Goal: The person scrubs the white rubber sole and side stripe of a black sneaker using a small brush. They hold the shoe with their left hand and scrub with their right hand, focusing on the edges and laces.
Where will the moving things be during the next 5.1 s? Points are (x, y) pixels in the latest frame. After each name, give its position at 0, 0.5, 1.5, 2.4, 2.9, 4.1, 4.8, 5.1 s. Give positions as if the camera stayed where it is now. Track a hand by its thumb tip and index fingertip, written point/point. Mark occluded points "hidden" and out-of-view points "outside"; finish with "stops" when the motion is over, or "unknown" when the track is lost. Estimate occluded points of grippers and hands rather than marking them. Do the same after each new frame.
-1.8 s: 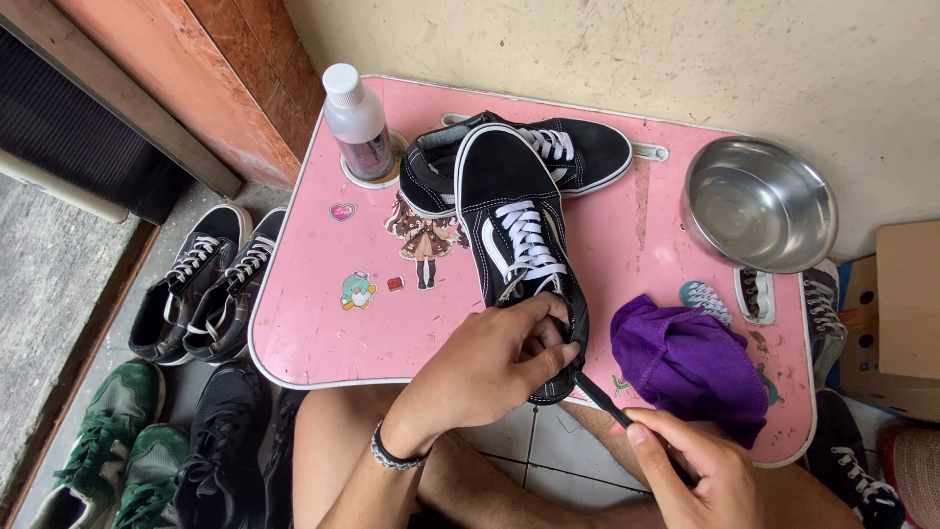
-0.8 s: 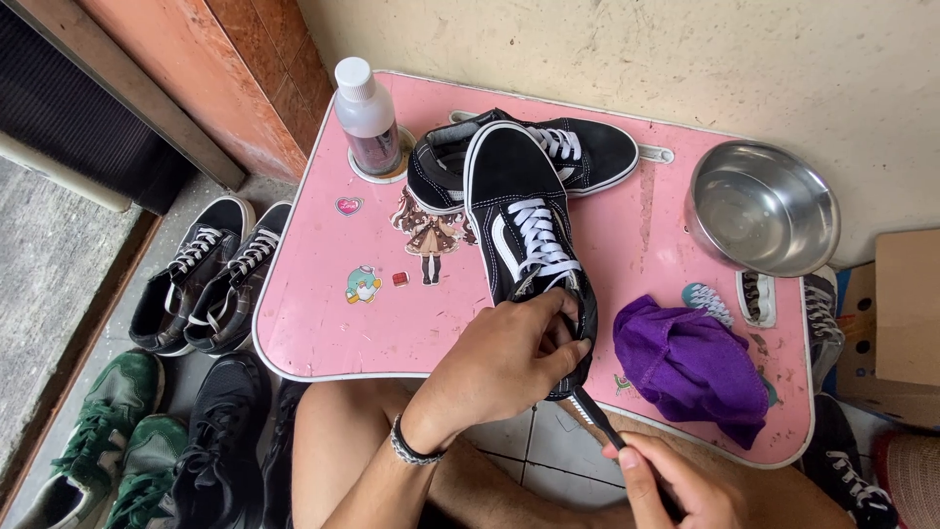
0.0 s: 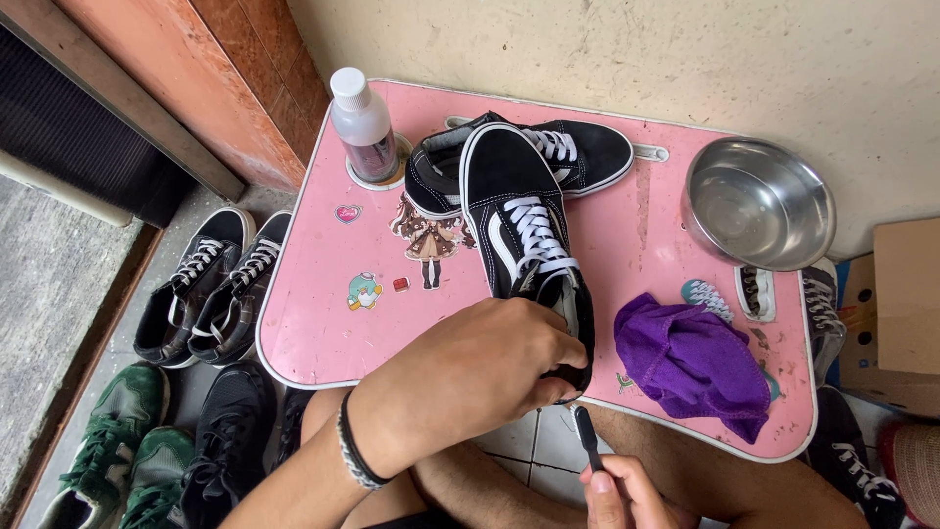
black sneaker with white stripe: (526, 256) (526, 256) (549, 256) (549, 254) (549, 249) (568, 248) (617, 269) (630, 275)
small black brush: (590, 447) (590, 449) (620, 423) (620, 420) (615, 414) (624, 440) (680, 456) (694, 454)
left hand: (570, 400)/(565, 382) (552, 377)/(551, 392) (603, 367)/(601, 366) (601, 364)/(608, 364) (604, 355)/(616, 359) (603, 354)/(610, 324) (628, 345)/(626, 324) (565, 256)/(539, 254)
right hand: (601, 476)/(580, 480) (604, 475)/(577, 487) (630, 446)/(627, 427) (634, 448)/(631, 431) (624, 432)/(623, 422) (638, 462)/(632, 445) (681, 484)/(694, 464) (695, 486)/(708, 464)

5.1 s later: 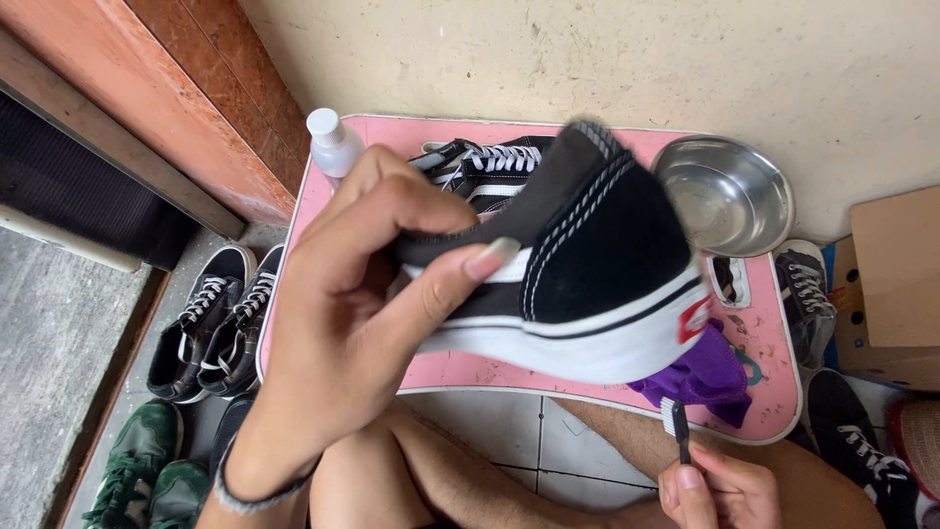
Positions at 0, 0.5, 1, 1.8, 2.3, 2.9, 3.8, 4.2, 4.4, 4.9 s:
black sneaker with white stripe: (551, 264) (412, 336) (408, 339) (401, 339) (402, 340) (405, 341) (419, 344) (417, 340) (417, 342) (460, 354)
small black brush: (683, 441) (592, 420) (567, 371) (591, 363) (551, 390) (545, 384) (508, 393) (453, 451) (528, 416) (562, 405)
left hand: (492, 253)/(475, 254) (504, 346)/(505, 341) (497, 334)/(510, 339) (515, 323)/(469, 349) (518, 322)/(468, 346) (483, 308)/(515, 323) (442, 380)/(423, 307) (442, 375)/(425, 306) (456, 368)/(435, 315) (477, 344)/(467, 313)
right hand: (687, 473)/(697, 449) (609, 437)/(595, 419) (589, 384)/(568, 365) (605, 374)/(598, 361) (571, 406)/(554, 388) (566, 401)/(546, 379) (515, 420)/(509, 402) (469, 467)/(458, 451) (538, 439)/(535, 419) (580, 430)/(575, 407)

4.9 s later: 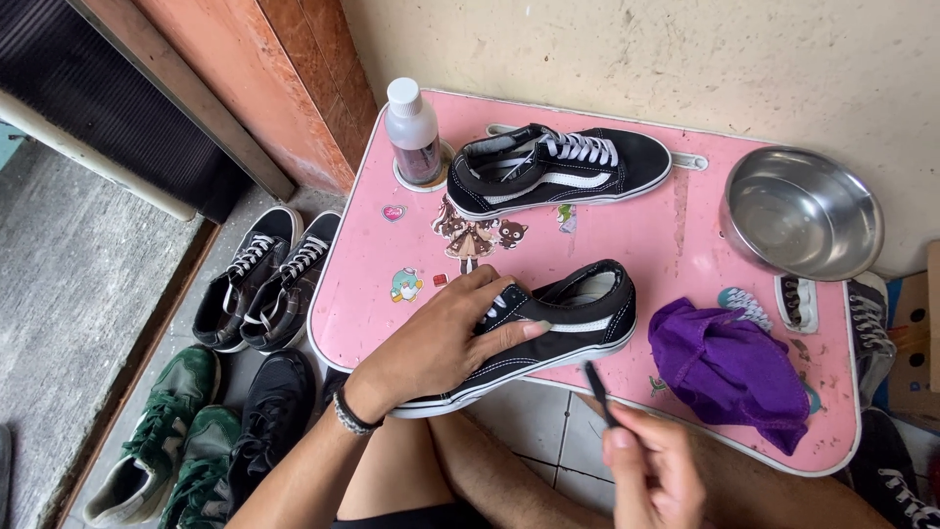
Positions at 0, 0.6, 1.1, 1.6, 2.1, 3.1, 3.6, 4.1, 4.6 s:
black sneaker with white stripe: (514, 341) (509, 344) (506, 353) (508, 360) stops
small black brush: (605, 407) (608, 373) (631, 379) (624, 391) (560, 423) (554, 422) (541, 435) (488, 467) (498, 449)
left hand: (535, 333)/(522, 301) (526, 312)/(512, 324) (536, 319)/(522, 322) (537, 327)/(531, 332) (542, 332)/(522, 330) (543, 336)/(520, 334) (543, 337)/(522, 329) stops
right hand: (622, 434)/(619, 411) (627, 402)/(620, 390) (643, 404)/(646, 383) (639, 417)/(641, 397) (567, 447)/(554, 448) (573, 447)/(556, 429) (562, 456)/(545, 439) (511, 476)/(492, 471) (519, 464)/(507, 469)

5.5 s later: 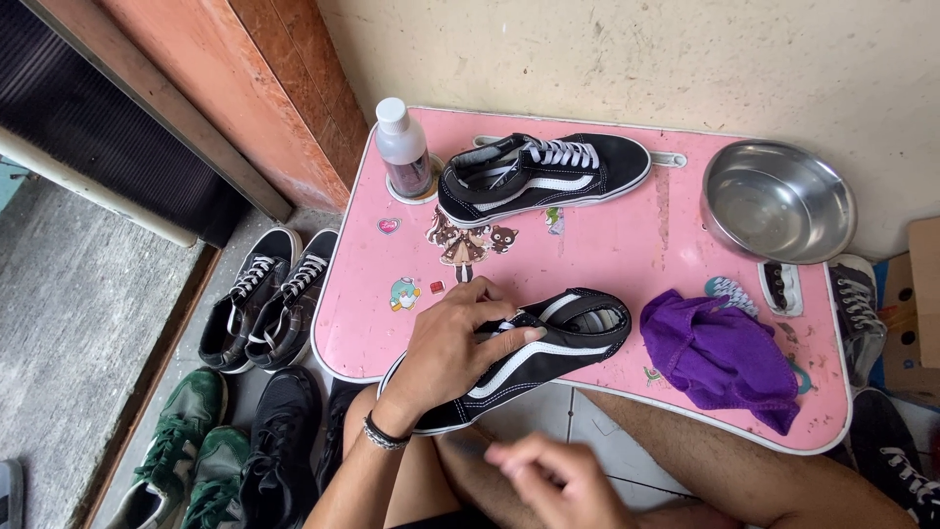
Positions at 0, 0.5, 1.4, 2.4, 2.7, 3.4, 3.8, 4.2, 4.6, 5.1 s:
small black brush: (492, 445) (495, 435) (549, 408) (513, 416) (567, 391) (552, 405) (523, 416) (559, 390) (565, 394) (564, 404)
left hand: (536, 336)/(518, 327) (530, 324)/(520, 331) (533, 325)/(524, 330) (507, 309)/(527, 315) (516, 327)/(527, 313) (519, 330)/(526, 314) (520, 331)/(528, 315) (519, 331)/(527, 314) (520, 329)/(531, 316) (524, 345)/(521, 353)
right hand: (512, 465)/(505, 473) (519, 450)/(500, 444) (562, 426)/(550, 426) (539, 433)/(515, 421) (582, 411)/(565, 395) (569, 422)/(546, 409) (549, 430)/(531, 412) (575, 418)/(560, 402) (588, 408)/(576, 393) (582, 415)/(567, 404)

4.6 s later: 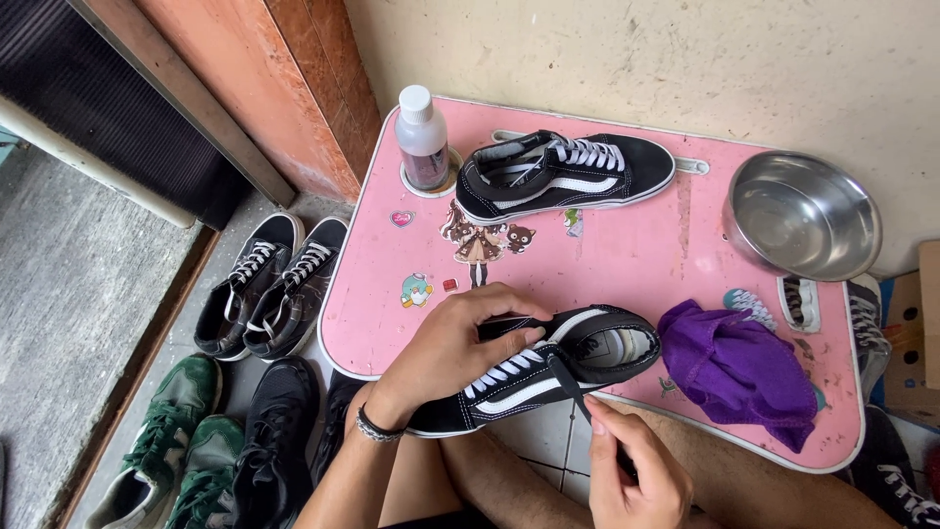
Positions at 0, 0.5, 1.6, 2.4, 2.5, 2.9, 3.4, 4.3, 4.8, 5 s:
small black brush: (580, 403) (580, 413) (573, 407) (565, 392) (554, 393) (580, 394) (596, 446) (578, 425) (526, 405) (533, 408)
left hand: (540, 335)/(551, 322) (544, 353)/(539, 360) (544, 351)/(537, 362) (543, 351)/(541, 362) (542, 351)/(537, 364) (543, 349)/(531, 361) stops
right hand: (604, 418)/(592, 403) (598, 426)/(584, 414) (591, 441)/(581, 420) (528, 381)/(547, 369) (524, 378)/(534, 372) (563, 391)/(568, 382) (552, 437)/(580, 475) (553, 405)/(571, 444) (528, 373)/(534, 367) (533, 376)/(536, 366)

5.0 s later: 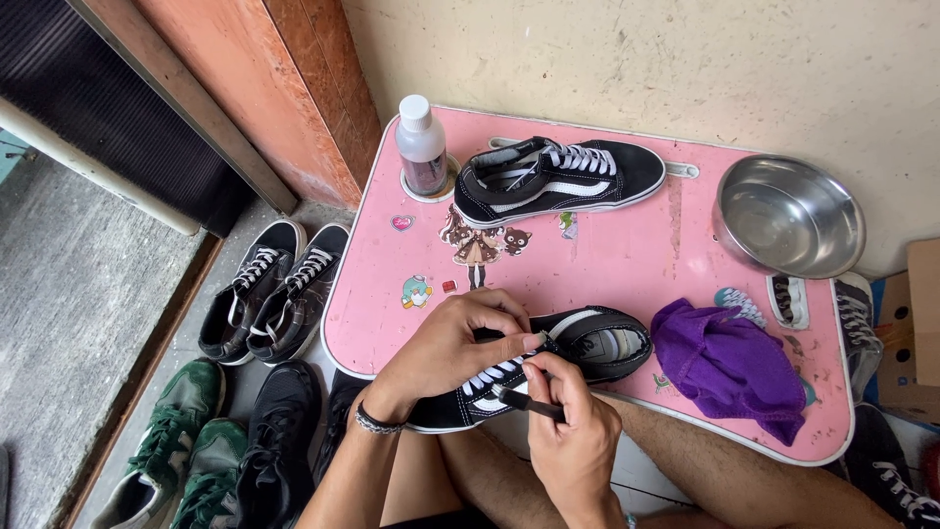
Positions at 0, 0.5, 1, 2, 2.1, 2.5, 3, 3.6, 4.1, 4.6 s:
small black brush: (530, 404) (593, 444) (548, 403) (611, 406) (598, 395) (602, 356) (585, 383) (519, 416) (544, 408) (526, 423)
left hand: (538, 342)/(526, 359) (541, 344)/(524, 361) (541, 344)/(531, 367) (542, 344)/(532, 352) (539, 335)/(534, 343) (521, 472)/(531, 488) (540, 391)/(532, 389) (565, 419)/(560, 426) (573, 432)/(565, 428) (582, 481)/(600, 472)
right hand: (530, 372)/(532, 363) (568, 418)/(585, 463) (521, 378)/(537, 363) (580, 409)/(587, 395) (564, 412)/(573, 394) (559, 369)/(580, 339) (594, 414)/(590, 400) (543, 431)/(535, 424) (563, 429)/(557, 421) (547, 448)/(543, 442)

